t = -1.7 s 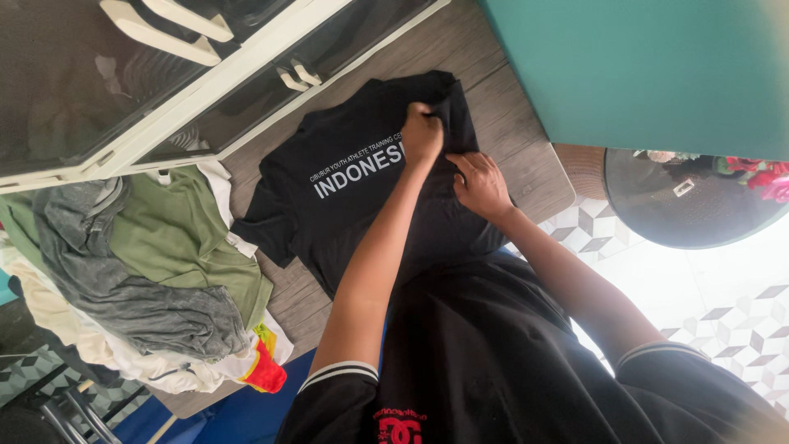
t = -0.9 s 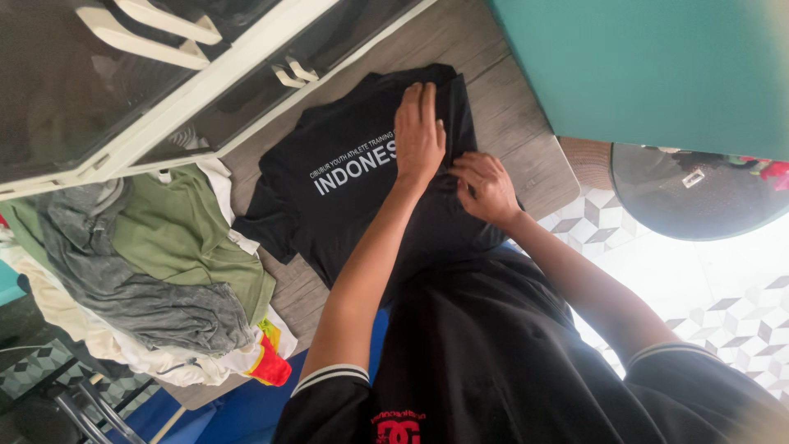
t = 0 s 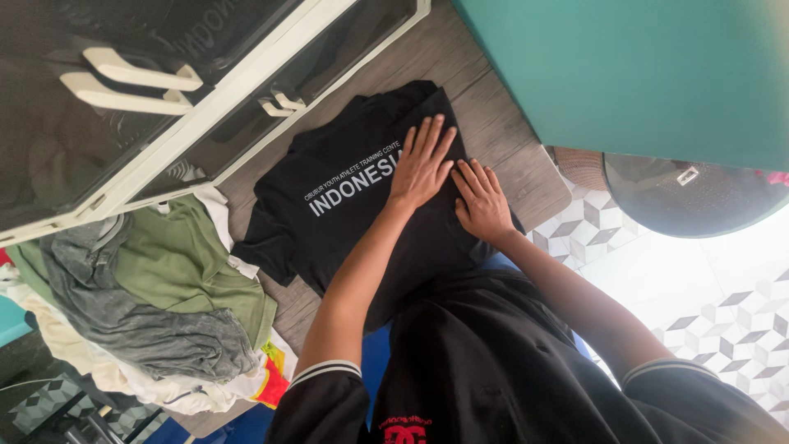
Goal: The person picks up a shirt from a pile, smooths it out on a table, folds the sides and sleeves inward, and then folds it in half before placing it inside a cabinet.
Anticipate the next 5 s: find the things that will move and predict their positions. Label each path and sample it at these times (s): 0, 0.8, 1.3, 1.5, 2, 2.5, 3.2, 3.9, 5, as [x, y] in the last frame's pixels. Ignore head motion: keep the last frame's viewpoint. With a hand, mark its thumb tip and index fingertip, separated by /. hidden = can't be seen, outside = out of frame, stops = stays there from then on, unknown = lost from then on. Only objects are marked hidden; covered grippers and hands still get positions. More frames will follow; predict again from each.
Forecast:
black T-shirt with white lettering: [374, 210] [367, 209] [377, 212] [386, 196] [368, 204] [357, 213] [372, 197] [373, 205] [380, 197]
left hand: [451, 158]/[445, 122] [315, 254]/[282, 245] [274, 256]/[261, 259] [290, 253]/[272, 261] [290, 254]/[283, 254] [268, 264]/[253, 257] [313, 244]/[301, 232] [311, 220]/[292, 199] [306, 184]/[273, 170]
right hand: [459, 201]/[454, 170] [454, 197]/[449, 168] [380, 236]/[368, 218] [323, 249]/[313, 236] [264, 269]/[252, 233] [253, 218]/[251, 215] [322, 183]/[326, 167] [325, 242]/[323, 240] [413, 133]/[421, 98]

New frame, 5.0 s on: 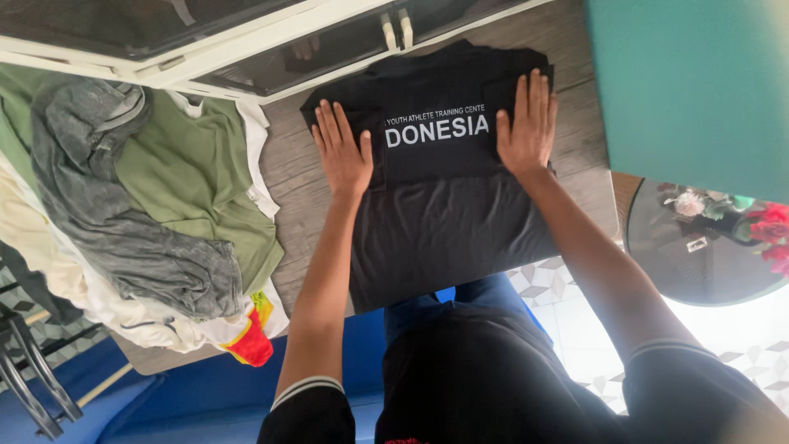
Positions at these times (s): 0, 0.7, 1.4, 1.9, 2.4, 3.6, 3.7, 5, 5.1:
black T-shirt with white lettering: [441, 166] [436, 165] [441, 166] [440, 152] [446, 155] [448, 161] [440, 161] [426, 150] [427, 150]
left hand: [366, 129]/[334, 101] [405, 219]/[385, 194] [388, 255]/[372, 233] [451, 194]/[450, 184] [559, 113]/[534, 99] [494, 81]/[492, 84] [470, 88]/[468, 90] [504, 86]/[484, 48] [513, 126]/[499, 86]
right hand: [500, 109]/[522, 73] [484, 207]/[487, 176] [523, 256]/[536, 236] [549, 206]/[568, 192] [544, 205]/[549, 195] [521, 275]/[531, 274] [506, 276]/[513, 274] [480, 232]/[489, 200] [479, 231]/[489, 199]

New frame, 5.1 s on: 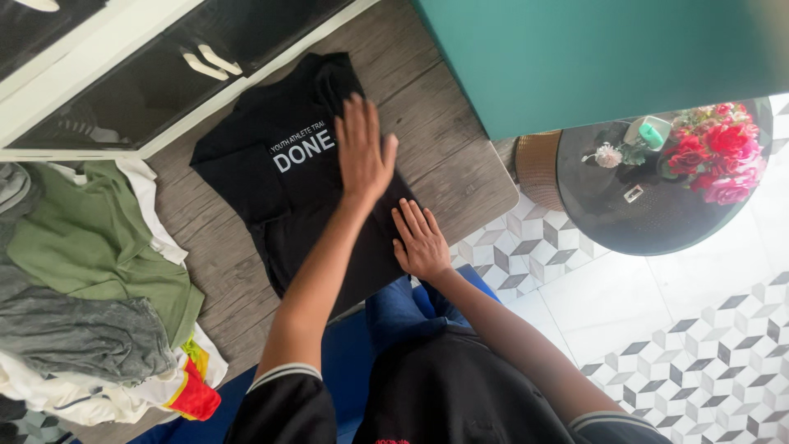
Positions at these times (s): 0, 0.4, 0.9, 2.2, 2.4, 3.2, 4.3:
black T-shirt with white lettering: [318, 179] [313, 178] [320, 193] [318, 191] [321, 187] [341, 174] [352, 184]
left hand: [393, 134]/[368, 101] [394, 151]/[380, 121] [331, 250]/[303, 232] [312, 298]/[306, 302] [327, 292]/[320, 293] [354, 305]/[348, 297] [349, 274]/[343, 249]
right hand: [396, 241]/[397, 208] [397, 242]/[395, 209] [400, 235]/[396, 205] [246, 194]/[247, 188] [263, 166]/[267, 161] [375, 265]/[374, 262] [379, 288]/[389, 283]

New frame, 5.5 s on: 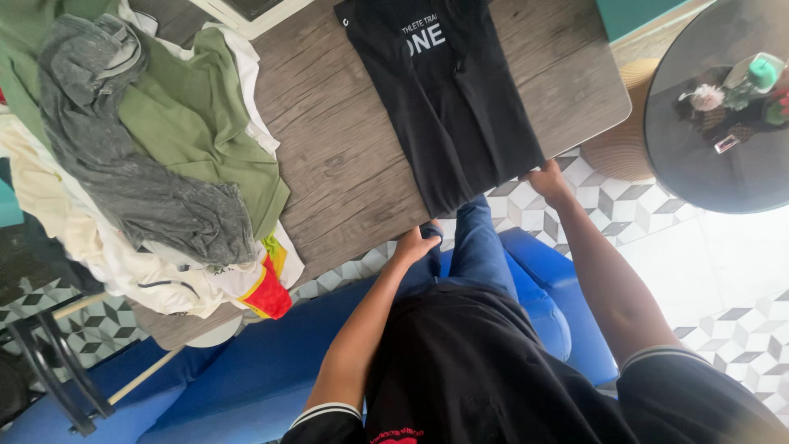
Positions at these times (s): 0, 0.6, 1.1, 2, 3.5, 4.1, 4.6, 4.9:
black T-shirt with white lettering: [446, 86] [444, 89] [449, 108] [428, 95] [443, 89] stops
left hand: [438, 238]/[433, 225] [457, 231]/[447, 220] [462, 227]/[441, 199] [416, 161]/[387, 147] [417, 119]/[413, 100] [402, 74]/[395, 101] [391, 70]/[372, 67] [407, 154]/[393, 156]
right hand: [520, 179]/[520, 159] [507, 210]/[505, 210] [526, 208]/[520, 207] [477, 130]/[470, 139] [486, 93]/[499, 70] [502, 68]/[501, 69] [497, 70]/[505, 59] [513, 127]/[516, 123]

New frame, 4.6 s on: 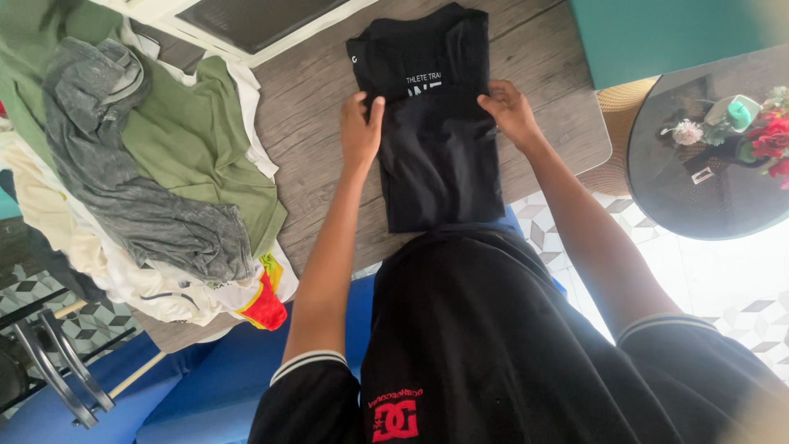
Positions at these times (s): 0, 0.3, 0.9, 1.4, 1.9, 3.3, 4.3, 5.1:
left hand: [380, 99]/[362, 94] [396, 176]/[382, 177] [408, 193]/[393, 182] [410, 195]/[403, 197] [411, 181]/[399, 189] [391, 144]/[383, 155] [386, 134]/[381, 133] [380, 146]/[372, 146]
right hand: [483, 98]/[491, 87] [498, 152]/[501, 148] [503, 163]/[505, 161] [489, 177]/[487, 177] [497, 180]/[490, 177] [492, 132]/[493, 129] [487, 119]/[486, 114] [489, 114]/[491, 108]

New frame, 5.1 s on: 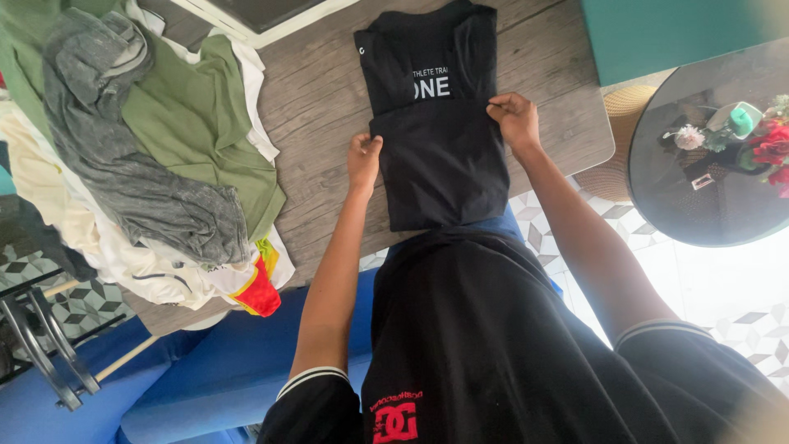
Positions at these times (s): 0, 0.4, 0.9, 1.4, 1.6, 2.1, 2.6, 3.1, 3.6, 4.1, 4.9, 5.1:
left hand: [380, 138]/[372, 137] [386, 162]/[371, 154] [480, 110]/[476, 100] [507, 92]/[499, 84] [508, 109]/[512, 77] [412, 152]/[397, 125] [403, 152]/[388, 125] [411, 182]/[398, 154] [439, 174]/[428, 145] [425, 177]/[403, 148] [429, 174]/[414, 145] [427, 156]/[412, 126]
right hand: [490, 108]/[492, 102] [491, 101]/[494, 95] [503, 136]/[509, 134] [503, 141]/[507, 141] [505, 140]/[510, 137] [441, 159]/[443, 123] [470, 153]/[482, 117] [464, 173]/[470, 139] [445, 175]/[443, 144] [463, 171]/[470, 138] [461, 170]/[467, 135] [449, 167]/[449, 132]

